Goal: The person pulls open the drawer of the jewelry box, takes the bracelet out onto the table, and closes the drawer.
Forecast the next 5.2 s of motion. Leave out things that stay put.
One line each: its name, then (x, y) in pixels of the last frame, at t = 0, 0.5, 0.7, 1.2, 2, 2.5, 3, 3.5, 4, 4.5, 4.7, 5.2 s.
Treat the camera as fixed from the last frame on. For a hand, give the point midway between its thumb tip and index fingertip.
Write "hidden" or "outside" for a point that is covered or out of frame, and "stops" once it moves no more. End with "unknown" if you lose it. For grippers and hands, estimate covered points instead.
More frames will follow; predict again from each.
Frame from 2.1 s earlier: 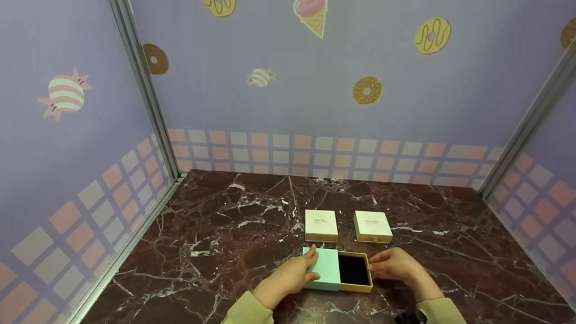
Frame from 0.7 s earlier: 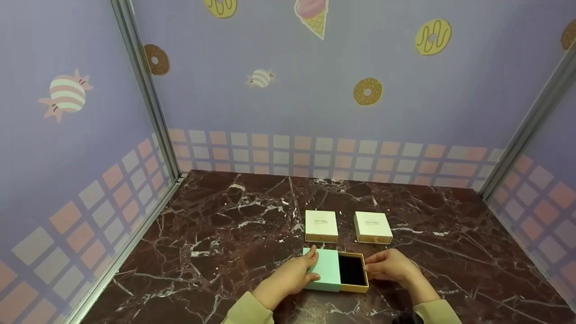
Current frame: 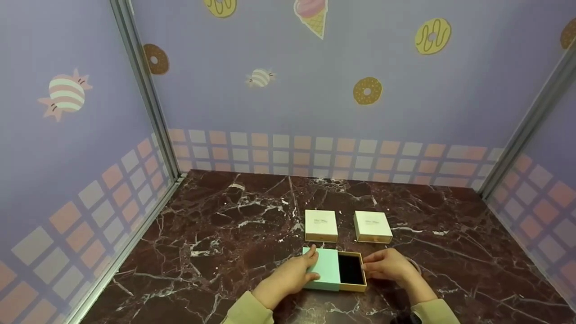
right hand: (358, 263) (356, 263) (355, 263) (353, 263) (349, 262) (347, 261) (344, 261) (341, 262) (338, 262) stops

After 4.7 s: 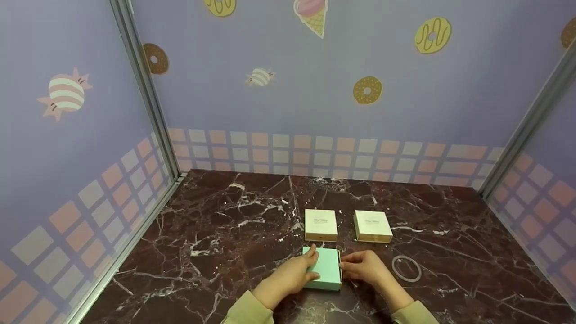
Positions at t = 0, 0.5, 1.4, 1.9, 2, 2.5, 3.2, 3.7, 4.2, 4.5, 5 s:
left hand: (317, 261) (317, 260) (317, 261) (317, 260) (317, 260) (317, 260) (318, 265) (312, 262) (301, 253) stops
right hand: (336, 260) (336, 260) (334, 261) (335, 261) (335, 261) (336, 259) (331, 243) (331, 250) (333, 256) (334, 257) (334, 262)

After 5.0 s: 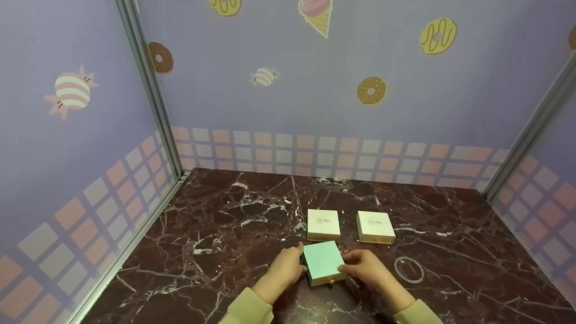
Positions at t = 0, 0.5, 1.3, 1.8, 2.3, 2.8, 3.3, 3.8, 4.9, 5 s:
mint green jewelry box: (324, 263) (324, 264) (323, 264) (323, 263) (310, 261) (293, 256) (281, 248) (276, 235) (278, 221) (278, 221)
left hand: (301, 250) (305, 250) (307, 252) (305, 253) (294, 249) (277, 245) (265, 237) (259, 224) (261, 212) (261, 212)
right hand: (336, 262) (337, 268) (334, 260) (333, 258) (321, 255) (303, 249) (292, 241) (286, 229) (286, 216) (286, 215)

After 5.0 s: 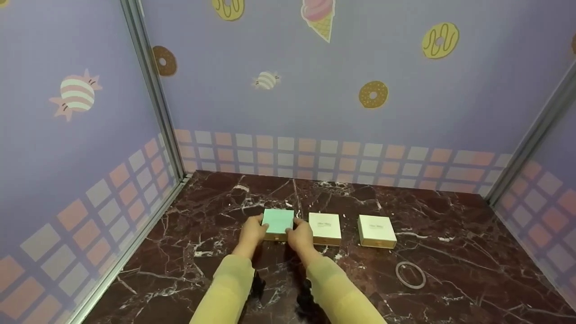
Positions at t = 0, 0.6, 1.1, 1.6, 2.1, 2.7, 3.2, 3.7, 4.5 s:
cream jewelry box: (325, 229) (325, 229) (325, 229) (325, 229) (324, 229) (324, 228) (323, 231) (324, 239) (326, 259)
left hand: (262, 215) (264, 210) (277, 195) (298, 198) (309, 212) (309, 214) (309, 217) (308, 225) (309, 243)
right hand: (287, 219) (296, 206) (326, 199) (338, 206) (336, 214) (335, 216) (334, 219) (333, 227) (336, 246)

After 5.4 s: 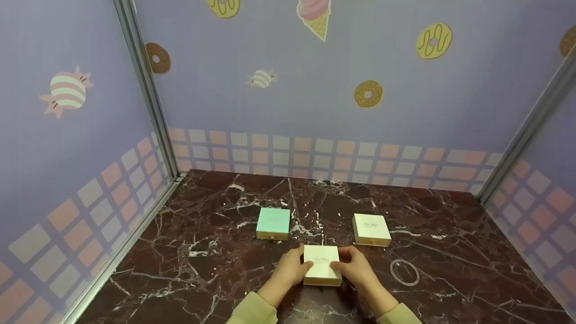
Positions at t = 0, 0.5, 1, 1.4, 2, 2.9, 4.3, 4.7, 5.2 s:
left hand: (304, 248) (304, 249) (308, 251) (307, 251) (307, 251) (308, 250) (314, 252) stops

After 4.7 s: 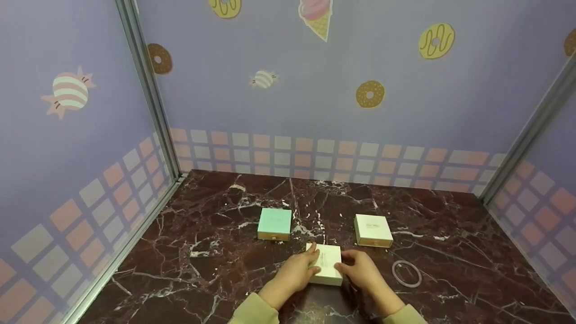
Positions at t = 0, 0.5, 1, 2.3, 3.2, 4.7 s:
right hand: (335, 256) (339, 253) (339, 258) (340, 262) (343, 263) (354, 264)

